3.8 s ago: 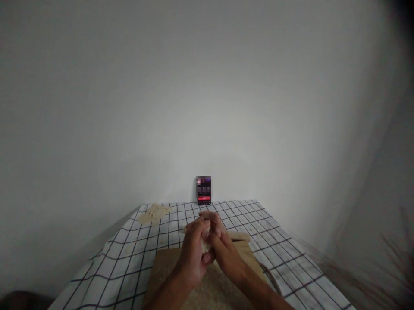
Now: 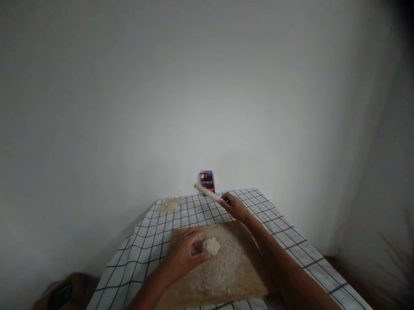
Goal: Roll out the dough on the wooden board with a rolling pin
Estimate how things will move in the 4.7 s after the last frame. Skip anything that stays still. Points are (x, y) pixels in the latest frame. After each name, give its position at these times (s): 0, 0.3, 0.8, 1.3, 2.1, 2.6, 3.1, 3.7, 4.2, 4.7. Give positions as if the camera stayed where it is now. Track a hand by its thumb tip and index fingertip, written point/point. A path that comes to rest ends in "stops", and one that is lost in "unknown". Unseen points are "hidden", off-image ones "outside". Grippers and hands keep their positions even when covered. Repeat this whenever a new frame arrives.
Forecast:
wooden rolling pin: (215, 197) (213, 194) (206, 230) (214, 235) (215, 249) (213, 240) (213, 241) (214, 251) (213, 235) (214, 235)
left hand: (211, 259)/(210, 236) (213, 259)/(218, 241) (188, 215)/(194, 214) (197, 231)/(201, 232) (199, 245)/(205, 230) (196, 232)/(202, 228) (197, 232)/(199, 223) (199, 243)/(202, 230) (197, 227)/(200, 226) unknown
right hand: (219, 201)/(221, 203) (218, 198)/(221, 200) (221, 233)/(220, 227) (221, 220)/(223, 227) (226, 237)/(219, 234) (220, 222)/(219, 223) (223, 224)/(220, 222) (226, 238)/(222, 234) (220, 215)/(221, 223) (222, 219)/(221, 221)

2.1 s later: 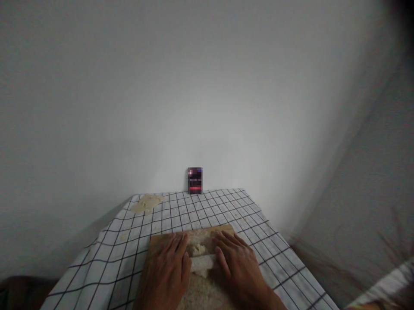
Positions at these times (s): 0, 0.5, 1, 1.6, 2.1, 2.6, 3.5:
wooden rolling pin: (202, 263) (199, 250) (200, 251) (202, 266) (199, 243) (200, 242) (200, 253)
left hand: (184, 260)/(191, 239) (181, 241)/(187, 235) (182, 241)/(185, 229) (185, 258)/(189, 239) (182, 235)/(185, 232) unknown
right hand: (217, 250)/(208, 244) (210, 230)/(207, 229) (213, 232)/(208, 229) (218, 251)/(212, 244) (209, 222)/(210, 229) (211, 226)/(208, 226) (214, 236)/(211, 237)

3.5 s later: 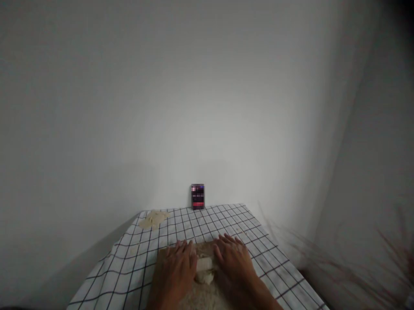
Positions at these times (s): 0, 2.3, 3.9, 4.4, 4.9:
wooden rolling pin: (204, 263) (210, 275) (206, 264) (206, 265) (209, 263)
left hand: (190, 256)/(197, 248) (198, 274)/(197, 255) unknown
right hand: (216, 246)/(214, 248) (222, 267)/(216, 265) (218, 249)/(217, 257) (220, 250)/(218, 259) (219, 245)/(223, 259)

